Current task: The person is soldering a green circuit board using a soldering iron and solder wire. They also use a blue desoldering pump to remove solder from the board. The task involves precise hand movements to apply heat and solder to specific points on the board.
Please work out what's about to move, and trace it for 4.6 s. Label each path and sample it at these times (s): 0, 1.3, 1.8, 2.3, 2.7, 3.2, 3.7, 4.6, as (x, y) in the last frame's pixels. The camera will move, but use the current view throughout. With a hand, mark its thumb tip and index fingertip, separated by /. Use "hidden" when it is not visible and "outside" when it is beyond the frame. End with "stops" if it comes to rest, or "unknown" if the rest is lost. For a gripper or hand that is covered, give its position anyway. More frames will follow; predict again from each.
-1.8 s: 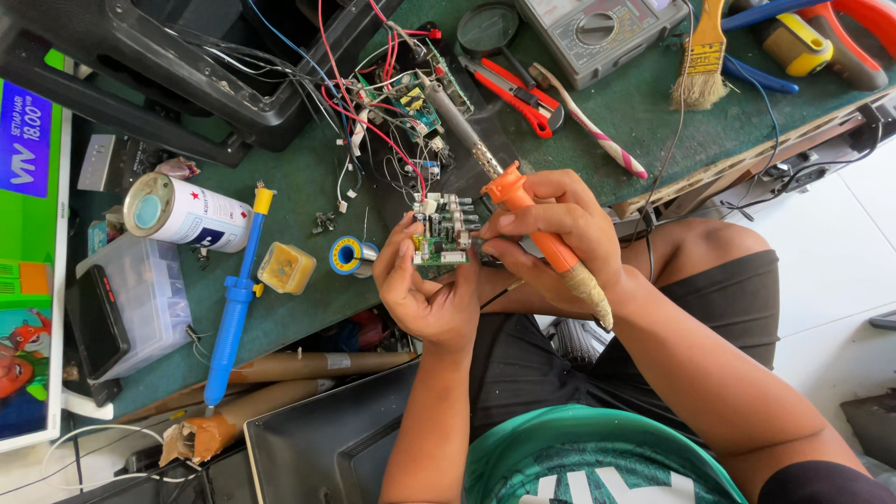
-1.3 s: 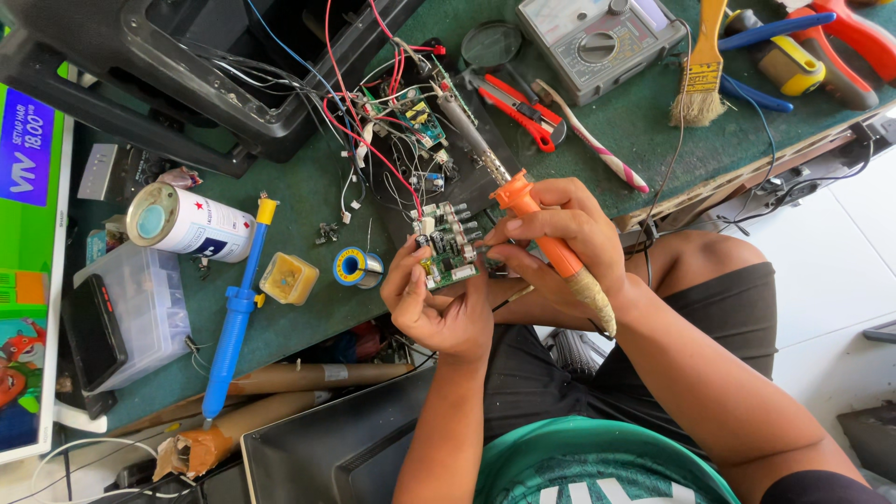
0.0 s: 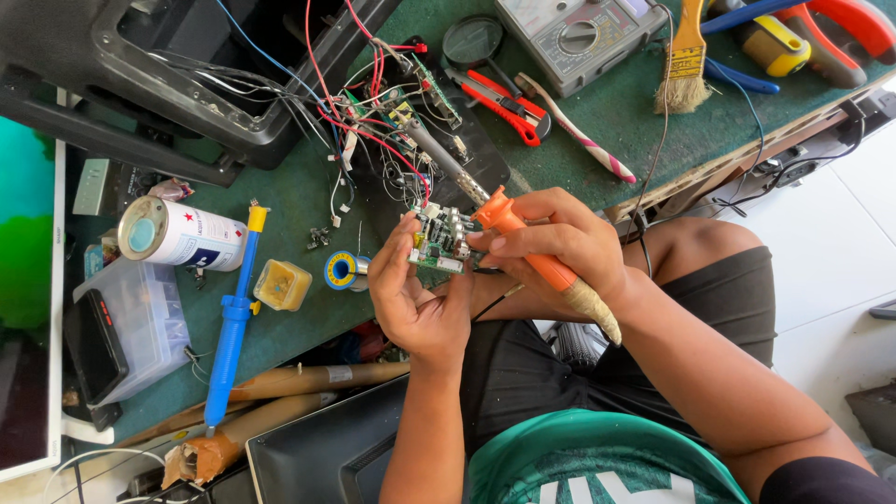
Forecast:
green circuit board: (441, 238) (425, 235) (415, 239) (415, 236) (451, 228) (455, 224) (396, 245) (405, 253)
orange-handled soldering iron: (501, 217) (478, 208) (481, 193) (472, 183) (549, 178) (602, 209) (481, 219) (477, 243)
left hand: (464, 251)/(402, 238) (458, 243)/(389, 247) (438, 244)/(385, 263) (444, 233)/(383, 242) (478, 234)/(454, 189) (482, 253)/(493, 209) (387, 279)/(372, 256) (431, 299)/(418, 305)
right hand: (488, 253)/(490, 243) (465, 244)/(470, 231) (461, 247)/(476, 218) (454, 233)/(470, 210) (519, 230)/(548, 205) (570, 281)/(603, 230) (453, 272)/(475, 251) (457, 285)/(467, 265)

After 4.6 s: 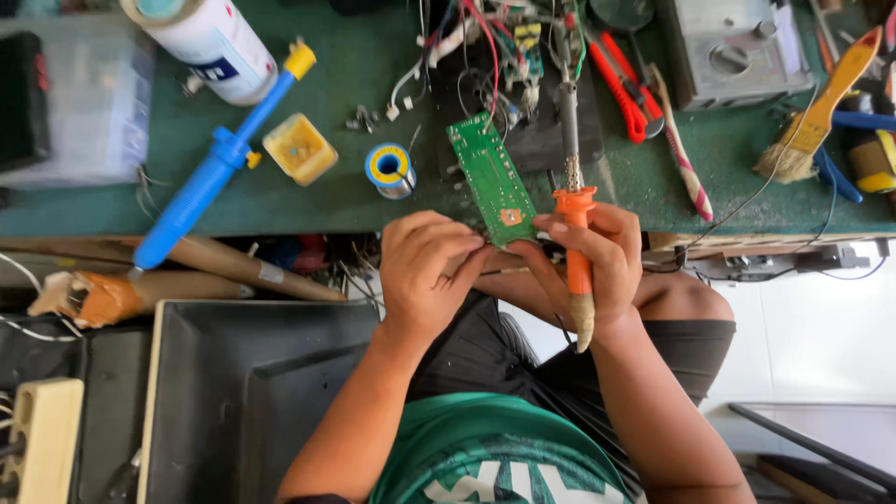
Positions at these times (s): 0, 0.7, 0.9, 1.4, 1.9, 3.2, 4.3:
orange-handled soldering iron: (574, 206) (631, 297) (618, 303) (613, 294) (615, 268) (601, 258) (603, 261)
left hand: (492, 240)/(480, 240) (511, 244)/(485, 207) (495, 234)/(475, 201) (515, 230)/(465, 184) (514, 229)/(476, 183) (489, 231)/(475, 185) (474, 222)/(476, 185)
right hand: (521, 238)/(557, 223) (639, 328)/(659, 308) (632, 326)/(652, 308) (631, 314)/(646, 301) (646, 275)/(642, 262) (628, 258)/(626, 249) (631, 263)/(629, 254)

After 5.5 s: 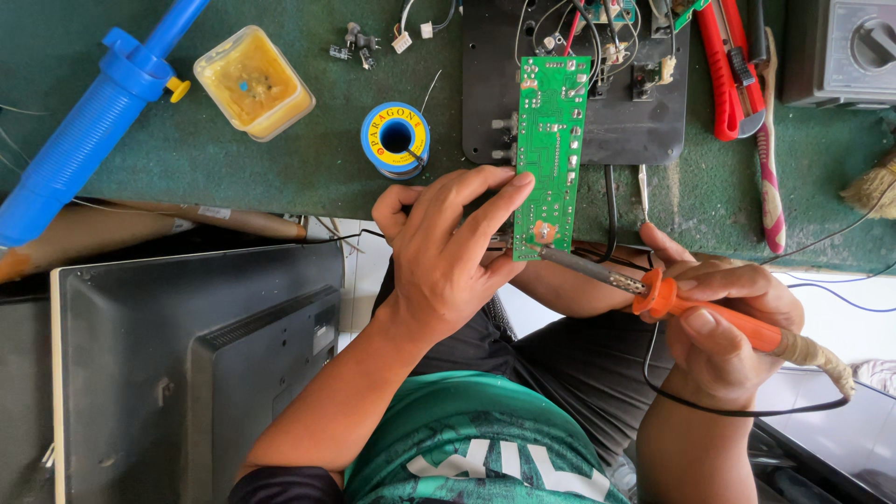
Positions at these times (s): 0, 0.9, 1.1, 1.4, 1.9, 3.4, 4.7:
green circuit board: (550, 157) (551, 158) (552, 158) (552, 158) (553, 158) (609, 171) (596, 162)
orange-handled soldering iron: (659, 297) (657, 293) (654, 295) (654, 293) (657, 299) (767, 215) (702, 148)
left hand: (494, 225)/(526, 179) (492, 229)/(528, 180) (492, 232)/(528, 180) (492, 233)/(527, 182) (495, 226)/(528, 179) (595, 253)/(563, 175) (558, 200)/(519, 192)
right hand: (698, 312)/(693, 295) (694, 311)/(690, 294) (690, 312)/(687, 292) (688, 309)/(688, 291) (696, 315)/(691, 298) (654, 232)/(747, 272) (609, 194)/(670, 179)

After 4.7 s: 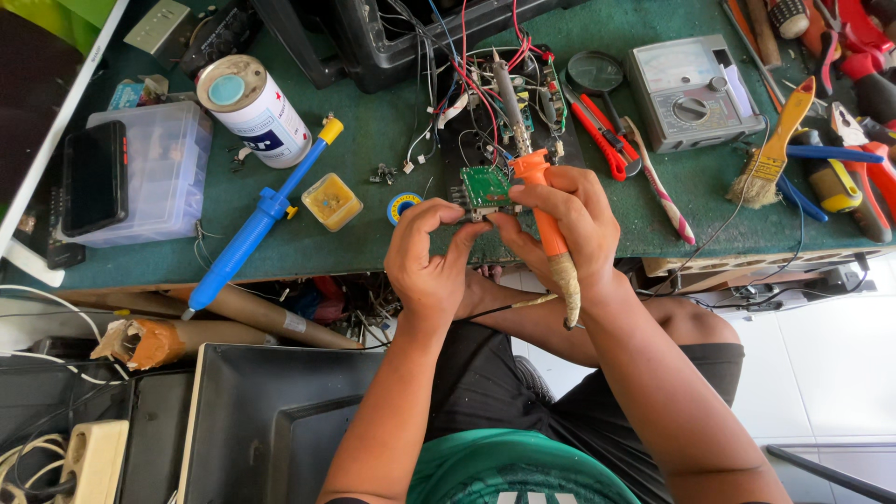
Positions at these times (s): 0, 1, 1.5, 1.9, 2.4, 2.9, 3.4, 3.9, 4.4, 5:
green circuit board: (489, 189) (498, 229) (498, 230) (496, 226) (493, 223) (458, 211) (494, 208) (482, 208) stops
orange-handled soldering iron: (531, 171) (559, 260) (567, 262) (566, 260) (569, 251) (622, 240) (662, 259) (637, 261) (605, 259) (546, 263)
blue and yellow solder wire spool: (405, 209) (405, 209) (405, 209) (405, 209) (405, 209) (405, 209) (405, 209) (405, 209) (407, 209) (455, 292)
left hand: (482, 214)/(457, 211) (492, 276)/(486, 272) (514, 292)/(487, 258) (521, 277)/(511, 232) (511, 278)/(491, 232) (428, 263)/(414, 226) (491, 259)/(518, 255) (486, 259)/(499, 254) (423, 220)/(390, 190) (450, 304)/(471, 269)
right hand: (505, 205)/(516, 185) (535, 282)/(551, 268) (537, 284)/(557, 273) (532, 282)/(553, 270) (522, 279)/(553, 269) (582, 278)/(617, 263) (645, 289)/(658, 281) (623, 296)/(640, 287) (579, 294)/(604, 281) (520, 304)/(548, 285)

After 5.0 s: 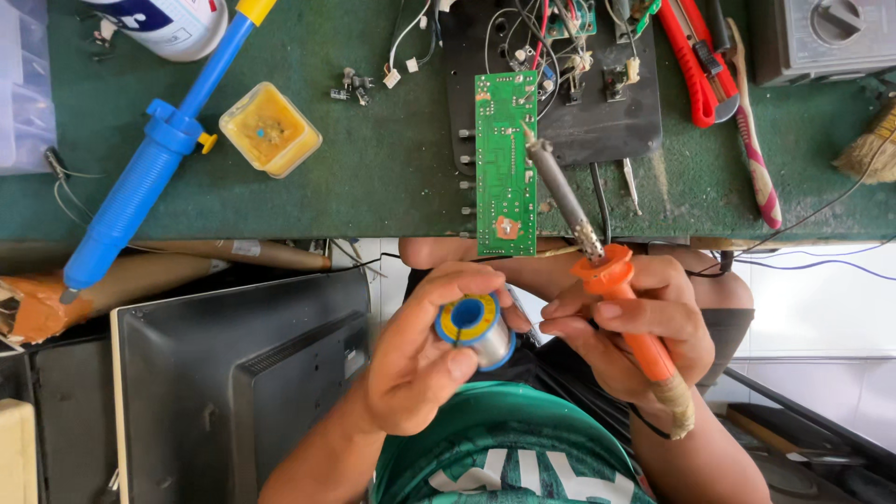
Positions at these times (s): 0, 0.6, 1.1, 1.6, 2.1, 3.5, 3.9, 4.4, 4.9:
orange-handled soldering iron: (608, 274) (592, 221) (633, 250) (637, 329) (628, 320) (627, 321) (626, 318) (670, 365) (466, 410)
blue and yellow solder wire spool: (475, 326) (427, 292) (452, 283) (453, 282) (459, 283) (467, 281) (402, 208) (410, 153) (410, 153)
blue desoldering pump: (167, 137) (167, 137) (167, 137) (167, 137) (167, 137) (167, 137) (167, 137) (167, 137) (134, 136)
left hand: (469, 351)/(498, 285) (484, 271)/(452, 257) (496, 248)/(468, 242) (495, 248)/(465, 241) (500, 247)/(471, 240) (504, 245)/(476, 238) (425, 199)/(403, 169) (256, 164)/(234, 113) (162, 160)/(100, 103)
right hand: (557, 322)/(612, 318) (532, 249)/(575, 259) (597, 324)/(620, 283) (661, 360)/(664, 335) (652, 346)/(657, 330) (648, 353)/(657, 333) (647, 351)/(658, 332) (714, 414)/(713, 383) (477, 433)/(471, 416)

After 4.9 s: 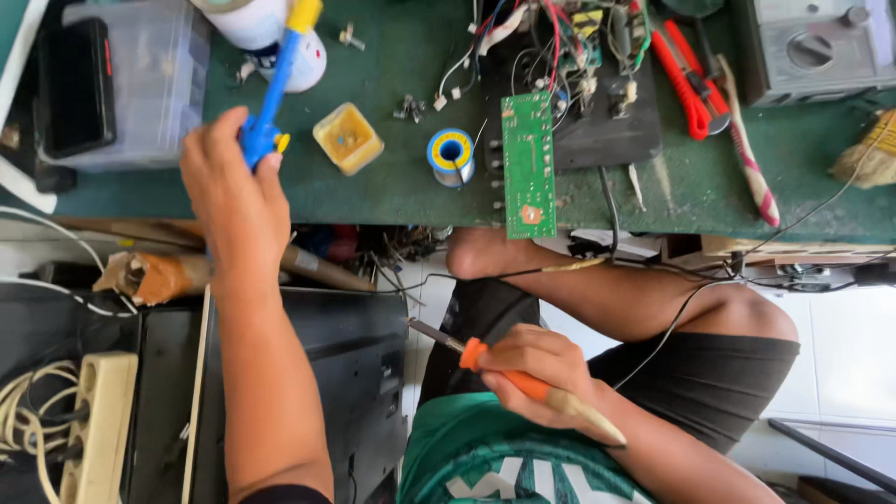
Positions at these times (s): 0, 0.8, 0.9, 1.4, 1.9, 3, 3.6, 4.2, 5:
green circuit board: (529, 165) (529, 165) (529, 165) (529, 165) (533, 169) (532, 125) stops
orange-handled soldering iron: (479, 357) (800, 342) (785, 344) (784, 215) (603, 202) (634, 264) (624, 266) (625, 265) (625, 256)
blue desoldering pump: (258, 140) (521, 362) (534, 368) (521, 319) (473, 209) (496, 206) (501, 203) (501, 200) (458, 142)
left hand: (271, 159)/(243, 115) (553, 400)/(538, 342) (572, 436)/(550, 348) (555, 381)/(535, 315) (518, 225)/(487, 186) (525, 204)/(503, 172) (528, 196)/(512, 166) (530, 192)/(513, 168) (453, 197)/(470, 123)
right hand: (487, 376)/(483, 363) (859, 402)/(859, 372) (839, 422)/(843, 378) (799, 293)/(791, 249) (547, 237)/(580, 218) (646, 288)/(662, 273) (625, 288)/(641, 275) (623, 285)/(638, 274) (633, 274)/(641, 261)

